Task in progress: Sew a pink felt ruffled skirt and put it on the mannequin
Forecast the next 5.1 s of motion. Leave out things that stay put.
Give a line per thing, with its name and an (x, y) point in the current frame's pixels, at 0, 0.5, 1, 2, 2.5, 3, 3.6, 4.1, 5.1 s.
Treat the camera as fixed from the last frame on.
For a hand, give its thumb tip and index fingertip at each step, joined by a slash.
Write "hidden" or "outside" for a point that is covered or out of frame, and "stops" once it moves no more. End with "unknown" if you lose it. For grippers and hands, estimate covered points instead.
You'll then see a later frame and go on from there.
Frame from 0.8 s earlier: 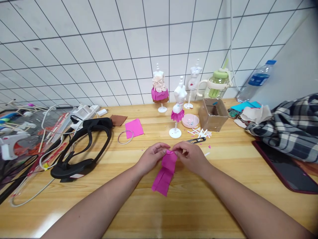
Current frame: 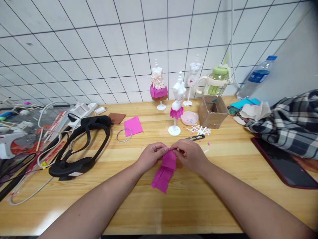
long pink felt strip: (164, 171) (166, 170) (165, 171) (162, 149) (161, 170) (170, 168) stops
thin roll of double-sided tape: (124, 135) (124, 135) (124, 135) (124, 135) (124, 135) (124, 135) (149, 128) (168, 142) (166, 142)
left hand: (171, 149)/(169, 153) (171, 151)/(170, 153) (172, 153)/(171, 151) (159, 139)/(157, 140) (164, 148)/(164, 148) (143, 137)/(144, 134) (148, 139)/(147, 138) (167, 158)/(174, 152) (164, 154)/(169, 151)
right hand: (174, 150)/(171, 151) (173, 148)/(172, 152) (173, 152)/(174, 155) (167, 162)/(168, 139) (186, 158)/(173, 150) (164, 177)/(158, 165) (172, 156)/(170, 151) (169, 155)/(172, 142) (175, 148)/(179, 150)

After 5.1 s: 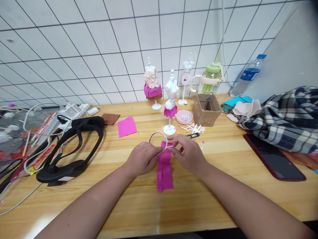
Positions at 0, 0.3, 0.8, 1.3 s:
thin roll of double-sided tape: (158, 142) (160, 143) (158, 141) (135, 128)
short piece of white tape: hidden (165, 148) (160, 150) (162, 156)
left hand: (158, 154)/(163, 151) (158, 150)/(159, 152) (154, 146)/(156, 149) (135, 132)/(138, 134)
right hand: (169, 148)/(173, 149) (170, 149)/(173, 148) (169, 154)/(173, 160) (167, 159)/(176, 164)

